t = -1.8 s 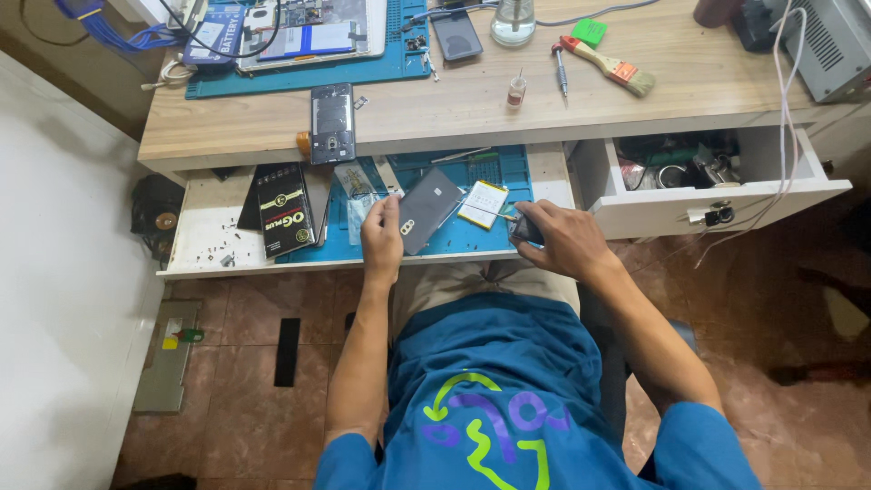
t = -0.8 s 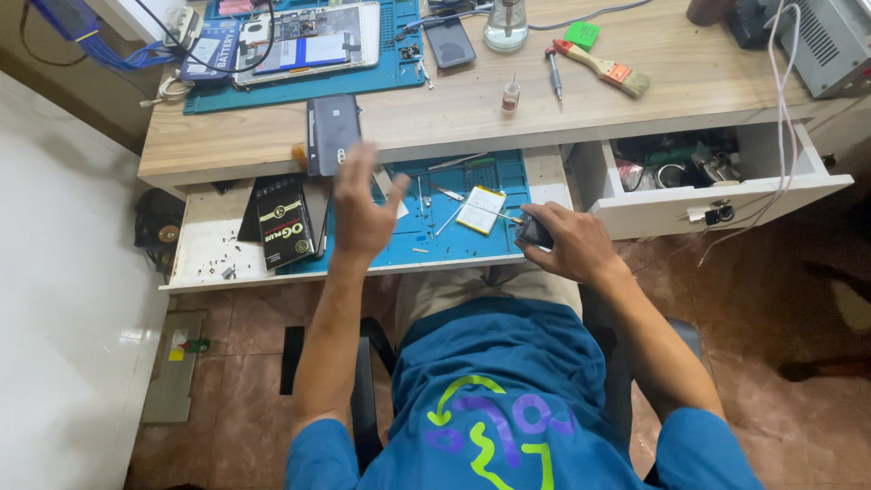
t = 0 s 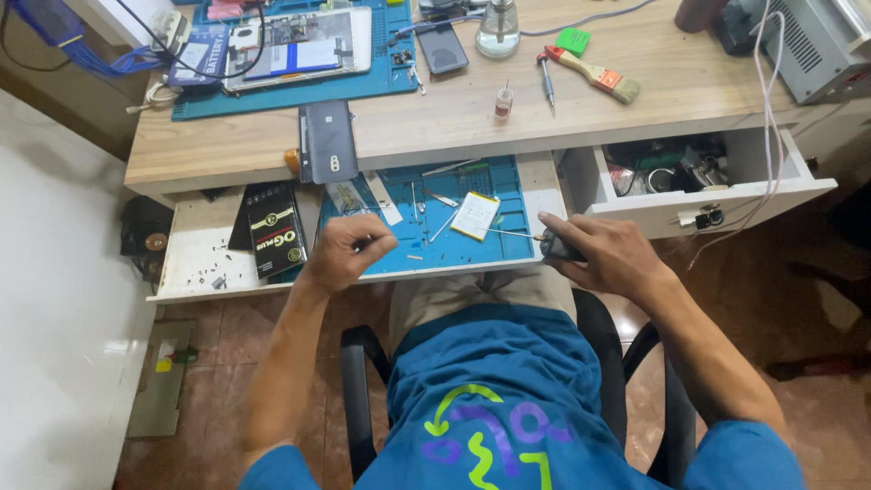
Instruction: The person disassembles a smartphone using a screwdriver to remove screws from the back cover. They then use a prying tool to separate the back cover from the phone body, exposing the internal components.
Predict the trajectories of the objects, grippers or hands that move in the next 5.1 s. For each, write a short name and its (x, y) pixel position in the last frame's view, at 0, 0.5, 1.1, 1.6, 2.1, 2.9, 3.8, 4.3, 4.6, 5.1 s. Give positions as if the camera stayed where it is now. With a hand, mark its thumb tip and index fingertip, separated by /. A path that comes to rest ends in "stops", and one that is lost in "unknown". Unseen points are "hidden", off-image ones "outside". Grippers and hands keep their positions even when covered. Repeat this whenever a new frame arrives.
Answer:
dark gray electric rotary tool with long bit: (559, 246) (568, 88) (582, 61) stops
black smartphone body: hidden hidden outside (568, 16) (565, 18) (470, 245) (447, 219) (412, 218) (421, 223) (439, 229)
dark phone back cover with rectangular multi-lens camera: hidden hidden hidden hidden hidden (471, 245) (445, 218) (411, 218) (420, 223) (437, 229)
flat white plastic prying strip: hidden outside outside (607, 68) (670, 93) (503, 149) (526, 216) (484, 250) stops
left hand: (398, 243)/(394, 257) (396, 249)/(408, 231) (266, 355)/(272, 338) unknown
right hand: (556, 266)/(540, 223) (562, 112)/(579, 95) outside (574, 34)/(601, 7) (577, 27)/(592, 19) (494, 266)/(489, 258) (504, 227)/(510, 223) (477, 256)/(476, 260) (485, 253)/(486, 272) (491, 247)/(493, 264)

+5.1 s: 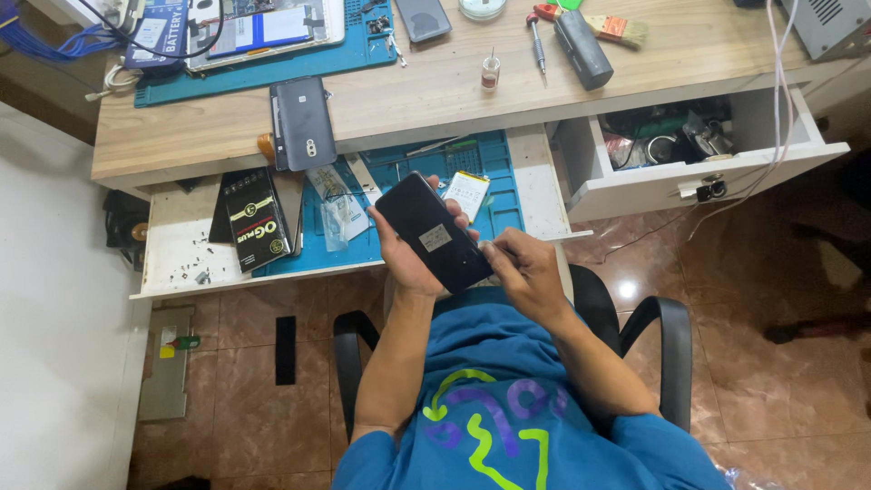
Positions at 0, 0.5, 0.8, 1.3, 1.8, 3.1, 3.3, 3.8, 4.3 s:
black smartphone body: (433, 234) (451, 244) (456, 248) (455, 254) (464, 262) (476, 281) (476, 283) (472, 293) (473, 300)
dark phone back cover with rectangular multi-lens camera: (431, 234) (451, 244) (456, 248) (455, 254) (464, 262) (476, 281) (476, 283) (471, 293) (473, 303)
flat white plastic prying strip: (486, 248) (491, 239) (492, 236) (488, 244) (494, 236) (499, 228) (498, 229) (499, 245) (509, 264)
left hand: (374, 219)/(437, 184) (391, 229)/(462, 196) (396, 231)/(470, 202) (397, 230)/(465, 211) (410, 242)/(480, 230) (421, 251)/(483, 247) (421, 251)/(484, 250) (428, 256)/(498, 283) (438, 269)/(502, 297)
right hand: (488, 251)/(492, 268) (493, 244)/(493, 260) (496, 244)/(493, 259) (489, 252)/(491, 262) (490, 240)/(489, 257) (503, 233)/(499, 248) (503, 235)/(499, 248) (496, 251)/(500, 264) (510, 272)/(508, 276)

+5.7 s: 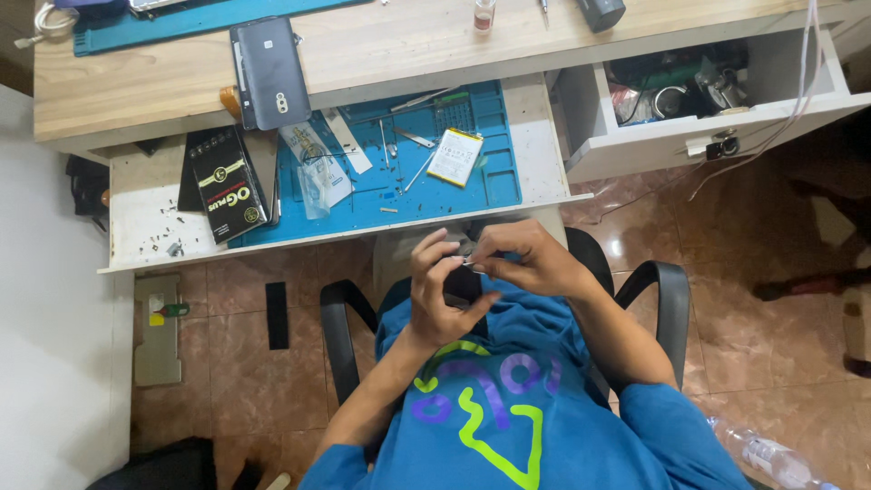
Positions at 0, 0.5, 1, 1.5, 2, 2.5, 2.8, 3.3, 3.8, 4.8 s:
black smartphone body: (463, 279) (458, 278) (457, 276) (436, 220) (446, 220) (455, 213) (456, 204) (458, 200) (459, 196) (463, 176)
dark phone back cover with rectangular multi-lens camera: (459, 282) (452, 278) (444, 274) (423, 221) (432, 222) (432, 224) (431, 217) (416, 214) (407, 215) (415, 195)
flat white plastic prying strip: (471, 261) (478, 252) (487, 241) (487, 238) (495, 243) (504, 236) (509, 227) (512, 222) (515, 219) (583, 129)
left hand: (502, 304)/(464, 268) (488, 296)/(456, 256) (469, 264)/(440, 229) (442, 192)/(402, 162) (453, 204)/(416, 167) (446, 200)/(419, 158) (446, 189)/(425, 147) (409, 189)/(406, 128) (381, 188)/(396, 132) (439, 223)/(426, 190)
right hand: (473, 272)/(478, 278) (478, 256)/(474, 257) (485, 246)/(471, 214) (468, 252)/(456, 221) (473, 249)/(459, 230) (482, 238)/(467, 222) (485, 227)/(473, 211) (493, 224)/(485, 206) (496, 220)/(489, 203) (586, 124)/(582, 111)

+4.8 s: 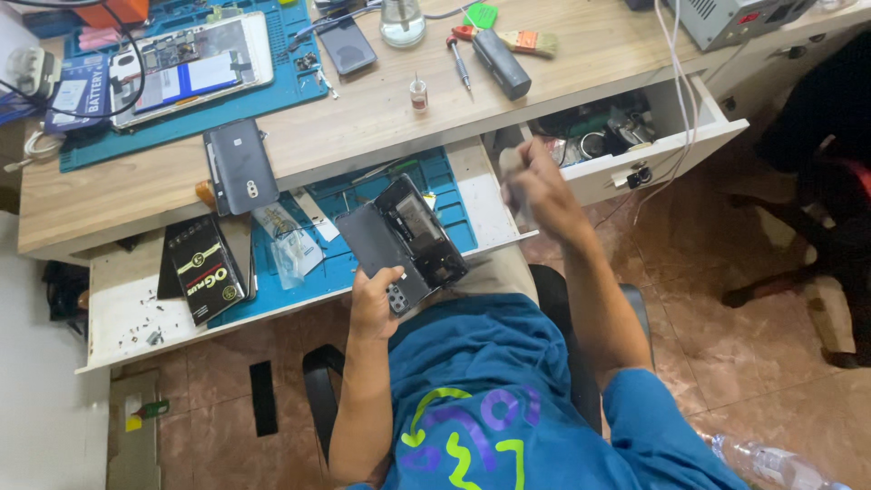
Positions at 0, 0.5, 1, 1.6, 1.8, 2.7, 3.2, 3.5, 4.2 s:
black smartphone body: (422, 233) (413, 236) (412, 221) (411, 206) (414, 211) (425, 209) (460, 179) (458, 187) (448, 194)
dark phone back cover with rectangular multi-lens camera: (381, 256) (372, 257) (374, 246) (366, 228) (366, 227) (378, 229) (336, 236) (343, 191) (332, 143)
flat white plastic prying strip: (514, 180) (548, 28) stops
left hand: (406, 278)/(391, 250) (395, 269)/(390, 252) (398, 252)/(390, 230) (396, 244)/(381, 211) (369, 227)/(382, 224) (373, 224)/(390, 221) (342, 238)/(360, 226) (340, 194)/(335, 181) (347, 153)/(299, 141)
right hand: (511, 176)/(507, 166) outside outside (421, 224)/(416, 199) (422, 219)/(417, 207) (432, 212)/(431, 206) (463, 195)/(463, 182) (467, 196)/(466, 183) (458, 199)/(457, 188)

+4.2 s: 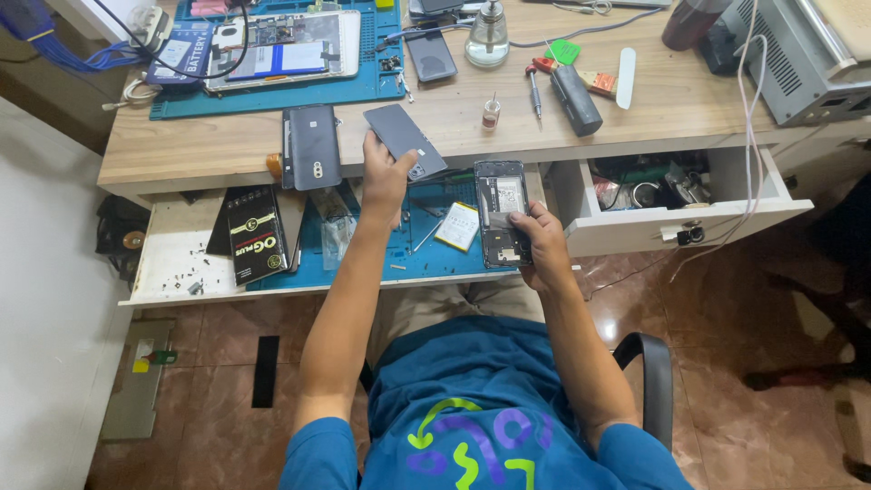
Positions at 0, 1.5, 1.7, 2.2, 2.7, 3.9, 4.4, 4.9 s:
dark gray electric rotary tool with long bit: (576, 101) (612, 90) (599, 188) (483, 286) (481, 224) (485, 275) stops
black smartphone body: (504, 214) (398, 234) (387, 234) (371, 239) (415, 274) (355, 245) stops
left hand: (418, 155)/(374, 135) (354, 230)/(396, 198) (343, 233)/(382, 204) (326, 240)/(358, 210) (371, 252)/(454, 247) (307, 258)/(345, 215) stops
right hand: (512, 221)/(513, 210) (625, 92)/(647, 73) (597, 203)/(615, 156) (478, 304)/(478, 264) (450, 240)/(463, 207) (481, 293)/(483, 258) stops

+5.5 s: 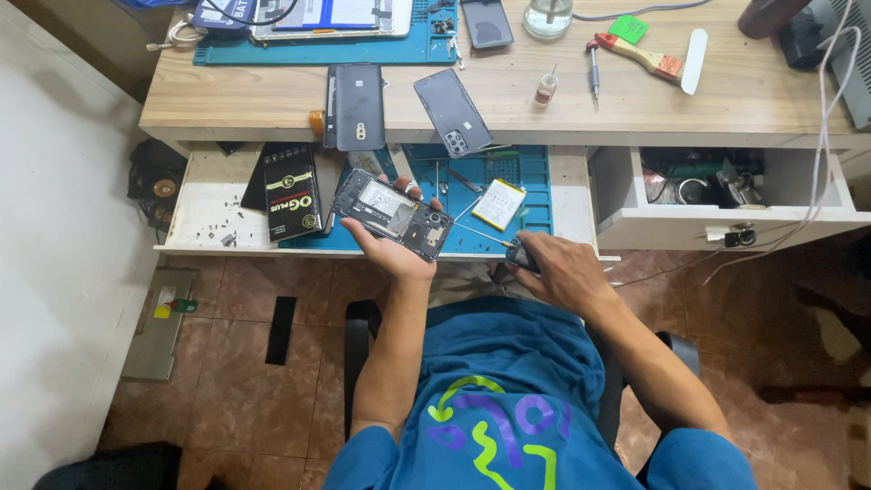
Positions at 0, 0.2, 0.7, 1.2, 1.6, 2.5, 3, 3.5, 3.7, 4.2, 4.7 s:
right hand: (512, 277)/(519, 244) (512, 278)/(519, 244) (516, 280)/(518, 248) (518, 277)/(522, 244) (520, 279)/(521, 249) (516, 284)/(520, 252) (515, 286)/(518, 256) stops

